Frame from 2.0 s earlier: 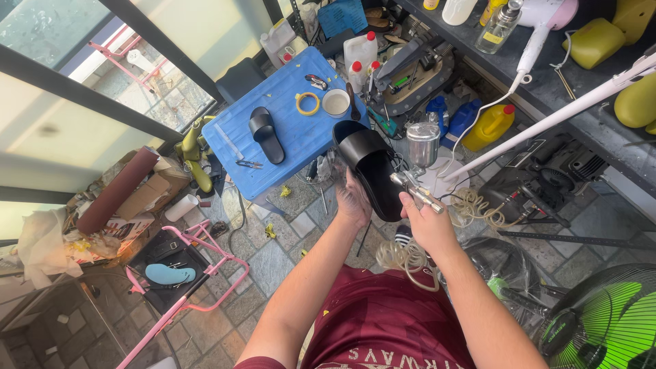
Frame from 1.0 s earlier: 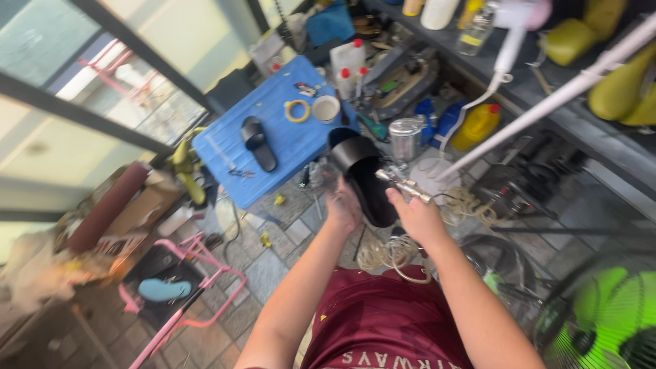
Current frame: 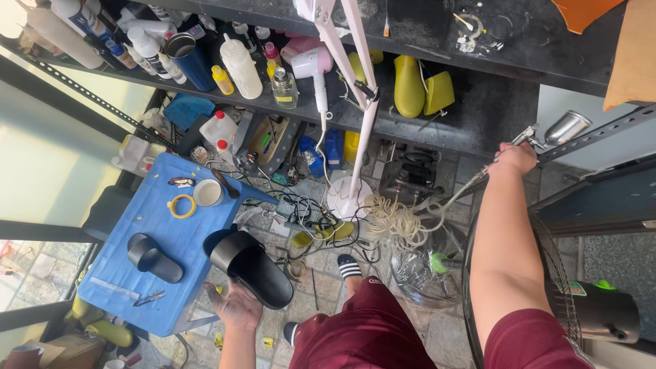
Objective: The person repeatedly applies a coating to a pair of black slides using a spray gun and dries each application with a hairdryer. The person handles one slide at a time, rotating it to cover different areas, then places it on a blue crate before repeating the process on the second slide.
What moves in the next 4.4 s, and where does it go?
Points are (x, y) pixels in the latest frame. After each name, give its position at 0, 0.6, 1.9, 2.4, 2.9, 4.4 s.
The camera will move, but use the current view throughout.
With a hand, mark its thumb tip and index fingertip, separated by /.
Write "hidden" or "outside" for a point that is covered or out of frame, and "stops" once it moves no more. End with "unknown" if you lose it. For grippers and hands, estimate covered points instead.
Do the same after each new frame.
black slide sandal: (249, 266) (248, 268) (213, 314) (209, 315) (214, 330) (202, 314)
metal spray gun with coiled hose: (537, 137) (553, 152) hidden hidden hidden hidden
pink and white hair dryer: (313, 65) (313, 65) hidden (239, 212) (125, 358) (98, 338)
left hand: (202, 284)/(236, 258) (200, 285)/(236, 259) (159, 358)/(202, 302) (151, 341)/(206, 299) (154, 337)/(216, 306) (155, 354)/(195, 295)
right hand: (514, 144)/(525, 136) (521, 157)/(526, 165) unknown

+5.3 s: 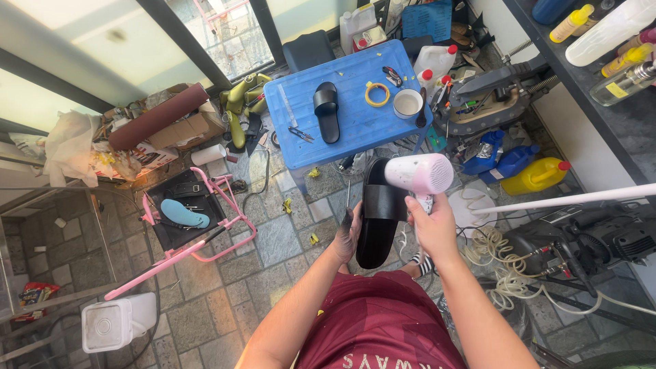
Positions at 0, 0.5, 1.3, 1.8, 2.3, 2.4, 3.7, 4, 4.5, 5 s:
black slide sandal: (379, 213) (377, 217) (366, 220) (356, 221) (357, 223) (357, 224) (363, 222) stops
left hand: (344, 209)/(371, 195) (335, 209)/(369, 199) (323, 200)/(362, 201) (322, 189)/(356, 201) (328, 189)/(354, 205) (329, 189)/(357, 206) (330, 189)/(364, 203) (327, 188)/(361, 202) stops
right hand: (409, 199)/(415, 189) (417, 198)/(422, 181) (429, 193)/(428, 173) (424, 192)/(426, 175) (423, 187)/(427, 178) (422, 187)/(426, 177) (429, 183)/(435, 172) (436, 190)/(440, 176) (434, 193)/(440, 182) (435, 195)/(443, 184)

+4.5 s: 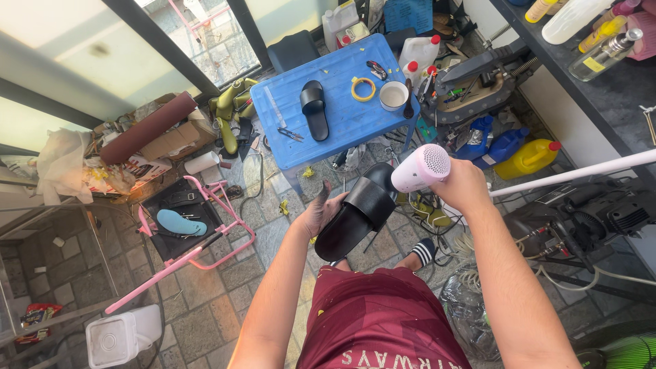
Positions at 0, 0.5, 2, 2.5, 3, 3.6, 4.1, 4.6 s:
black slide sandal: (359, 211) (359, 212) (362, 214) (362, 213) (361, 210) (367, 204) (359, 191) (359, 189)
pink and white hair dryer: (421, 169) (425, 166) (423, 165) (418, 170) (434, 170) (432, 166) (403, 212) (403, 214)
left hand: (321, 183)/(356, 195) (321, 184)/(354, 195) (323, 184)/(358, 196) (323, 185)/(358, 196) (321, 189)/(354, 192) (319, 189)/(358, 185) (314, 183)/(351, 174) (315, 187)/(350, 172)
right hand: (429, 181)/(435, 169) (430, 182)/(437, 170) (429, 181)/(438, 170) (426, 183)/(433, 172) (439, 192)/(448, 175) (430, 194)/(435, 173) (416, 230)/(418, 210) (412, 230)/(418, 212)

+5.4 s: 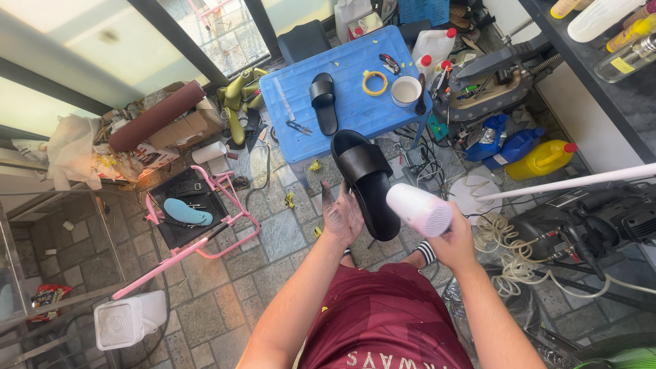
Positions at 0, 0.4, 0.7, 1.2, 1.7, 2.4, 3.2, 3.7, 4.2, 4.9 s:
black slide sandal: (366, 183) (376, 181) (374, 183) (370, 185) (366, 198) (367, 206) (367, 208) (368, 207) (365, 209) (356, 186)
pink and white hair dryer: (419, 210) (444, 212) (427, 210) (412, 209) (435, 194) (427, 161) (419, 164) (418, 164) (411, 161) (414, 184)
left hand: (320, 182)/(357, 167) (331, 177)/(367, 163) (331, 179)/(365, 164) (332, 181)/(363, 168) (346, 198)/(359, 180) (335, 199)/(360, 190) (332, 196)/(360, 192) (331, 194)/(361, 191) (328, 192)/(361, 191) (317, 176)/(350, 172)
right hand: (420, 225)/(428, 208) (423, 223)/(428, 207) (419, 223)/(431, 207) (412, 224)/(424, 208) (432, 214)/(439, 188) (429, 184)/(436, 168) (423, 185)/(432, 170) (421, 186)/(433, 174) (419, 181)/(432, 172) (424, 213)/(428, 189)

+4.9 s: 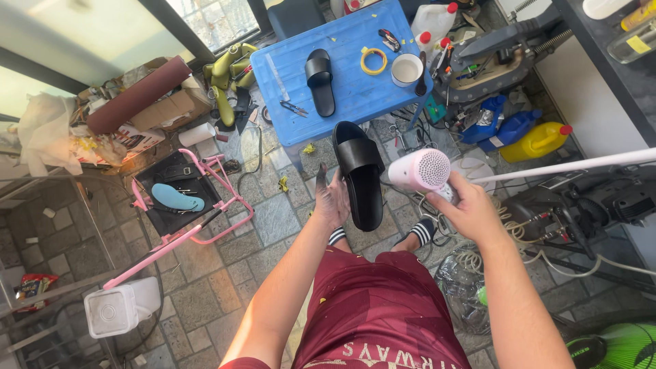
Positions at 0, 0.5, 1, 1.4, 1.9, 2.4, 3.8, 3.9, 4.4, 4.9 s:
black slide sandal: (360, 174) (378, 171) (400, 158) (379, 133) (359, 89) (359, 85) (352, 100) stops
black slide sandal: (320, 82) (320, 82) (320, 82) (320, 82) (320, 82) (320, 82) (314, 81) (315, 87) (357, 142) (381, 161)
pink and white hair dryer: (420, 171) (436, 183) (469, 152) (470, 122) (482, 137) (459, 138) (489, 137) (533, 128) (611, 104) hidden
left hand: (319, 164)/(352, 158) (334, 162)/(368, 153) (358, 157)/(388, 144) (349, 123)/(371, 118) (336, 76)/(346, 83) (336, 77)/(339, 89) (318, 87)/(313, 89) (319, 96)/(315, 95) (360, 169)/(342, 151) (385, 187)/(369, 163)
right hand: (431, 201)/(435, 177) (460, 208)/(451, 176) (484, 180)/(478, 153) (475, 151)/(490, 132) (481, 172)/(495, 159) (463, 172)/(479, 157) (472, 177)/(495, 166) (502, 166)/(532, 156) (611, 82)/(612, 92) unknown

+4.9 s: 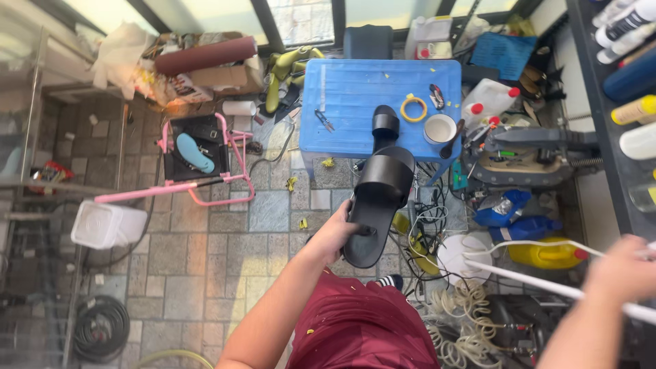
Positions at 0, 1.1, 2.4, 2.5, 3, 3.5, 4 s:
black slide sandal: (378, 205) (404, 253) (440, 261) (438, 260) (419, 254) (406, 210) (408, 208)
metal spray gun with coiled hose: hidden hidden hidden hidden outside (517, 306) (500, 272)
left hand: (370, 231)/(367, 202) (363, 218)/(408, 223) (404, 221)/(451, 241) (403, 221)/(448, 238) (383, 228)/(421, 229) (366, 202)/(402, 192) (345, 209)/(398, 193)

